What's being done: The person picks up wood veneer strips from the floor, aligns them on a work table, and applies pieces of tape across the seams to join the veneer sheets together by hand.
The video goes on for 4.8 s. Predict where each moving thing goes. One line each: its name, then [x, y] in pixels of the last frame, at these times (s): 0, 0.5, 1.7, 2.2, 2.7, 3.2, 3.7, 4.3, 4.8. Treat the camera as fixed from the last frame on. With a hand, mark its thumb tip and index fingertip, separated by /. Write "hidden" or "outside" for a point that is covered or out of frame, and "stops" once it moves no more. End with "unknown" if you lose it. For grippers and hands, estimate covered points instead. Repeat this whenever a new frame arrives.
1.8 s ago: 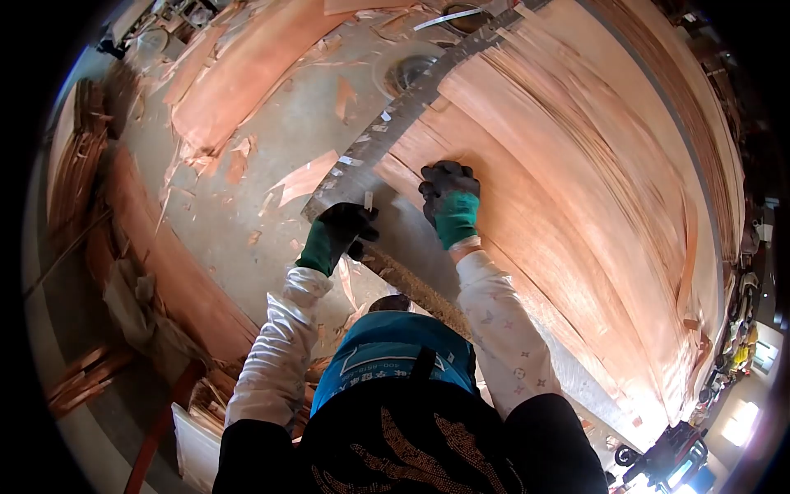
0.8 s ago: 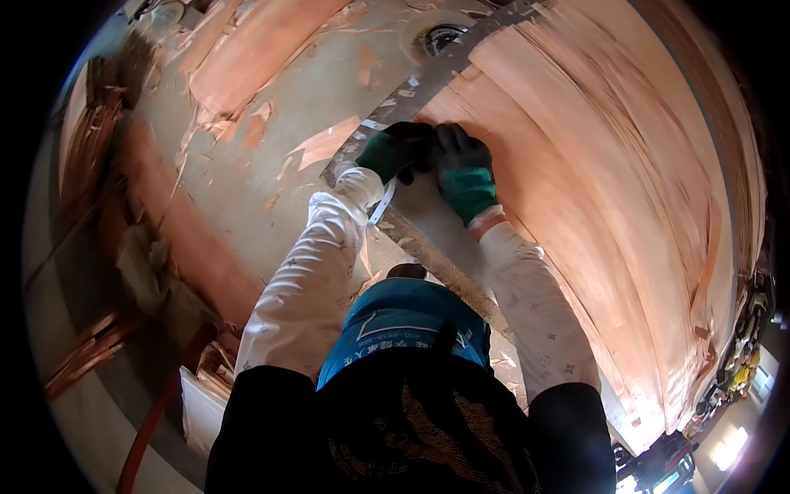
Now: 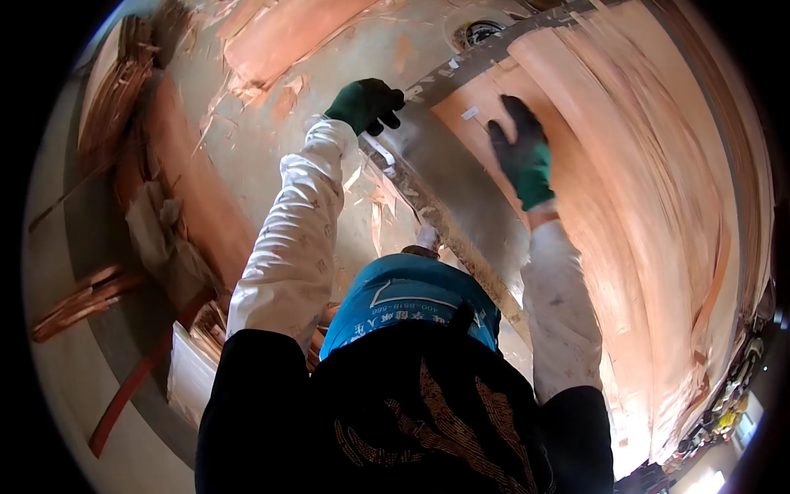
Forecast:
white tape strip: [380, 151] [301, 70] [467, 27] [653, 85] [674, 78] [652, 56] [477, 275] [509, 324] [550, 326]
left hand: [400, 92]/[397, 103] [297, 83]/[310, 82] [510, 35]/[513, 29] [640, 63]/[647, 73] [678, 71]/[663, 66] [653, 57]/[640, 42] [466, 294]/[469, 276] [493, 339]/[498, 331] [543, 336]/[539, 330]
right hand: [495, 126]/[503, 101] [555, 116]/[549, 77] [467, 383]/[473, 347] [710, 298]/[720, 276] [618, 312]/[615, 305] [614, 319]/[601, 314] [653, 340]/[620, 332] [630, 322]/[608, 328] [600, 330]/[612, 319]

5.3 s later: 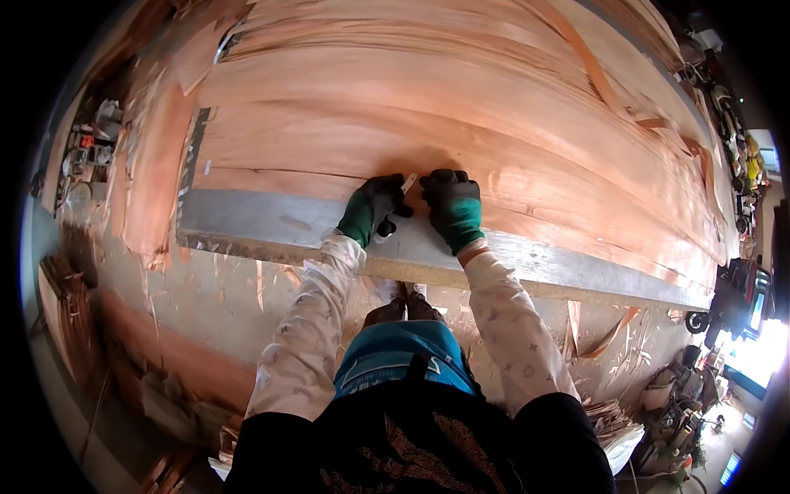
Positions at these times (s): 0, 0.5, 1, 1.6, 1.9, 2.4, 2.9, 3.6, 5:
white tape strip: [407, 184] [338, 204] [276, 227] [551, 265] [582, 231] [554, 226] [590, 329] [655, 265] [694, 294]
left hand: [399, 188]/[401, 179] [398, 201]/[397, 183] [276, 242]/[278, 242] [549, 287]/[544, 276] [579, 245]/[573, 228] [555, 236]/[550, 241] [593, 327]/[586, 324] [656, 272]/[650, 258] [693, 301]/[692, 296]
right hand: [432, 195]/[425, 186] [405, 216]/[403, 195] [426, 223]/[415, 201] [589, 239]/[589, 230] [591, 236]/[591, 229] [566, 243]/[571, 226] [668, 274]/[671, 264] [661, 272]/[660, 263] [697, 283]/[699, 280]

